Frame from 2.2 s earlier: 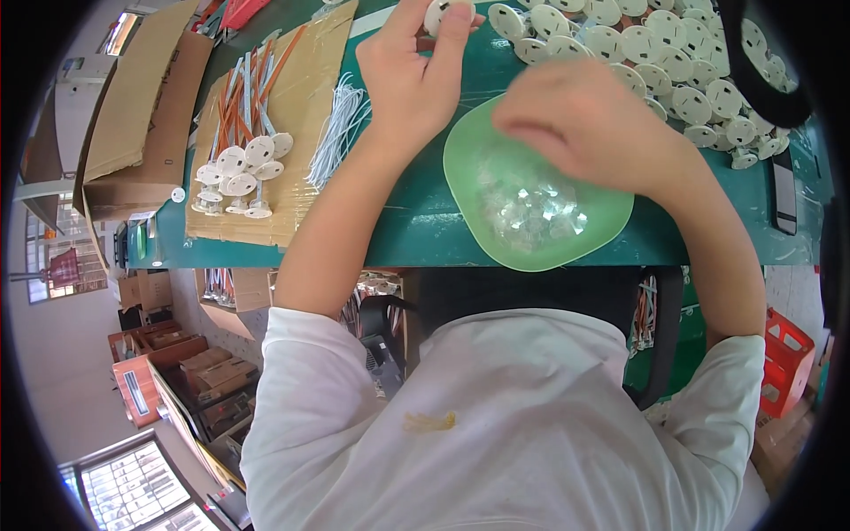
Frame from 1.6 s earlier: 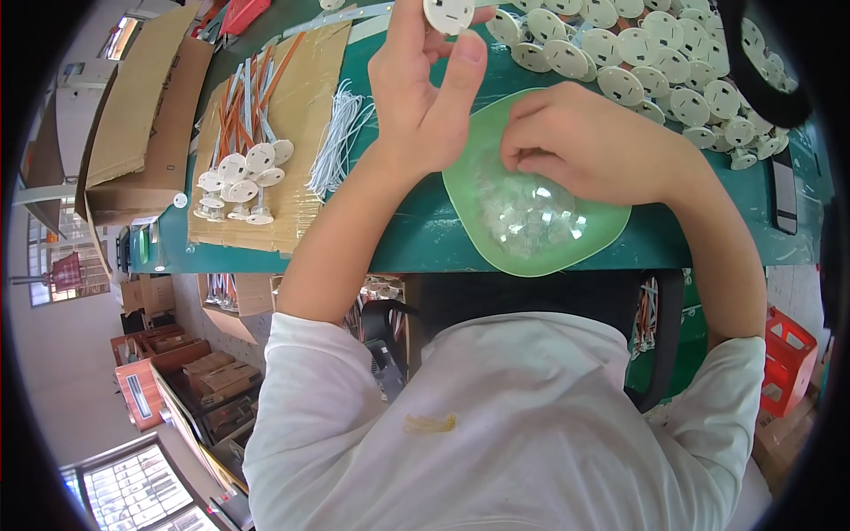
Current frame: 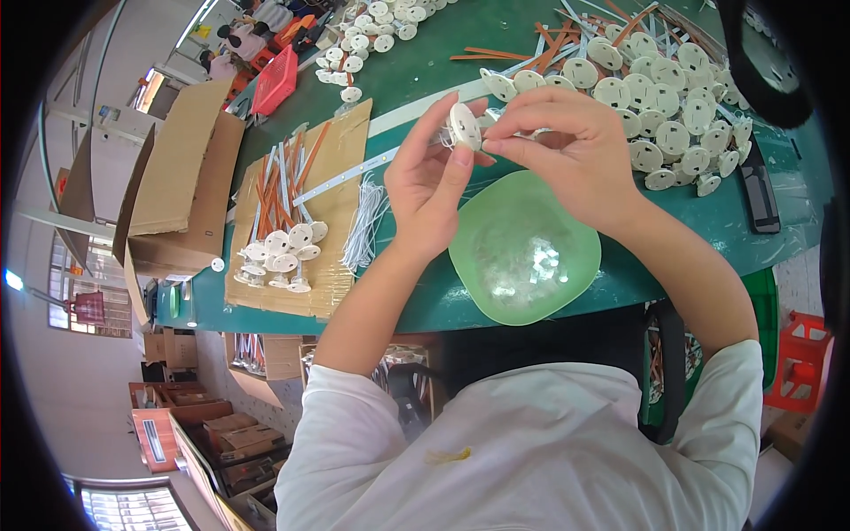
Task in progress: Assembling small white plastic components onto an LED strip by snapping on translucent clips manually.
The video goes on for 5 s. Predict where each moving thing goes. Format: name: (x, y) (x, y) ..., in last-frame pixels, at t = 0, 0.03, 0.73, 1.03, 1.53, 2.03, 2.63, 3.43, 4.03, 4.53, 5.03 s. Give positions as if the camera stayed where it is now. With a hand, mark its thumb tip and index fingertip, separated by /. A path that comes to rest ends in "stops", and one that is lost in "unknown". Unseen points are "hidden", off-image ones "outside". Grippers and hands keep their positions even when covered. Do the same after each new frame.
LED strip with round white cap: (465, 127) (466, 127) (465, 130) (463, 131) (467, 134) (474, 140) (389, 116) hidden hidden hidden hidden
LED strip with round white cap: (529, 82) (529, 82) (529, 82) (529, 82) (529, 82) (529, 82) (529, 82) (529, 82) (523, 85) (511, 92) (494, 101)
left hand: (463, 147)/(448, 90) (465, 147)/(450, 91) (457, 147)/(454, 96) (458, 147)/(455, 95) (463, 151)/(454, 97) (474, 163)/(461, 105) (393, 129)/(395, 101) (255, 256)/(255, 225) (527, 95)/(529, 70) (508, 110)/(521, 85) (487, 113)/(489, 93)
right hand: (502, 138)/(490, 131) (502, 139)/(489, 132) (495, 144)/(480, 134) (492, 147)/(477, 139) (498, 143)/(491, 135) (501, 150)/(498, 145) (503, 147)/(494, 119) (489, 197)/(481, 187) (495, 211)/(488, 202) (500, 155)/(495, 146) (508, 124)/(522, 89)

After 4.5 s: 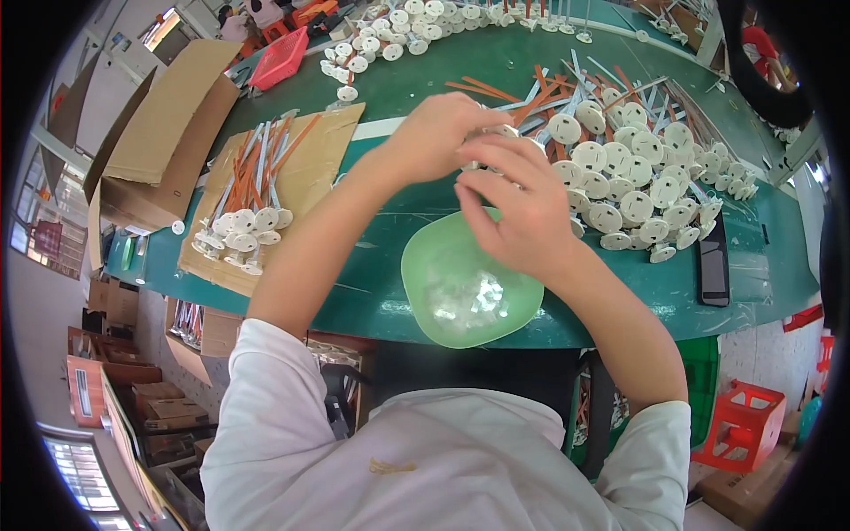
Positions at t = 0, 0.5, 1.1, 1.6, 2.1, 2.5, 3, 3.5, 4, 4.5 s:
LED strip with round white cap: (497, 134) (477, 143) (426, 207) (409, 211) (411, 179) (417, 163) (415, 168) stops
left hand: (490, 148)/(509, 128) (469, 147)/(477, 129) (425, 231)/(455, 183) (410, 223)/(458, 201) (433, 195)/(450, 178) (435, 178)/(455, 141) (435, 179)/(458, 146) stops
right hand: (471, 190)/(468, 181) (485, 162)/(507, 135) (465, 211)/(448, 197) (454, 214)/(445, 205) (453, 229)/(447, 217) (461, 310)/(441, 289) (452, 285)/(450, 280) (455, 248)/(456, 247) (457, 233)/(444, 226) (458, 231)/(445, 232)

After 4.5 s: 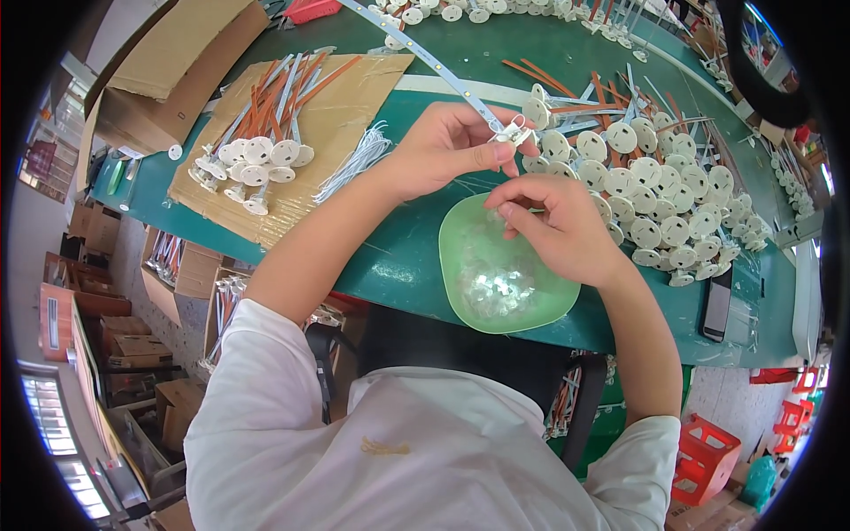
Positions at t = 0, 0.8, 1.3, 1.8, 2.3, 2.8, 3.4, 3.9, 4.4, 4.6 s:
small translucent clip: hidden hidden hidden hidden hidden (492, 283) (492, 228) (489, 231) (518, 169) (519, 163)
right hand: (507, 209)/(491, 206) (499, 224)/(498, 226) (492, 222)/(509, 224) (503, 233)/(496, 216) (507, 293)/(499, 281) (505, 281)/(495, 266) (505, 226)/(505, 225) (505, 235)/(495, 224) (536, 175)/(537, 161) (533, 177)/(531, 157)

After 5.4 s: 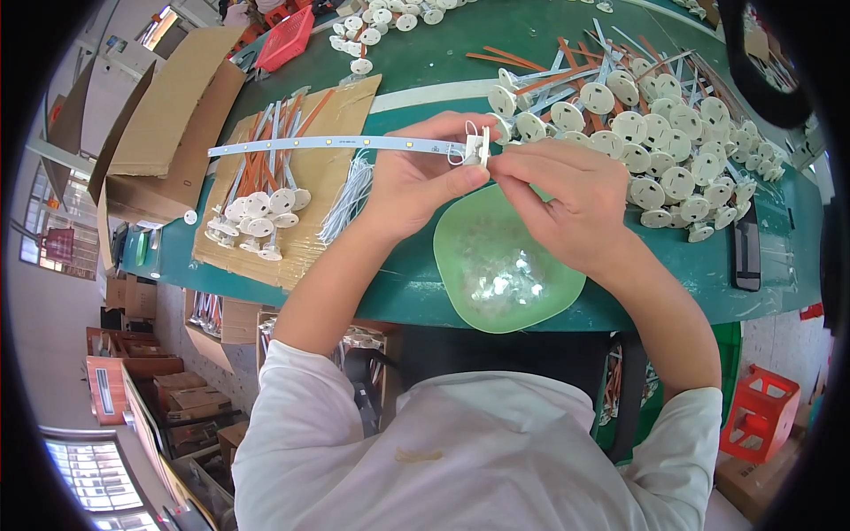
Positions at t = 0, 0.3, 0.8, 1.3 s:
left hand: (483, 173)/(487, 117) (466, 179)/(488, 124) (472, 174)/(482, 113) (482, 178)/(483, 122)

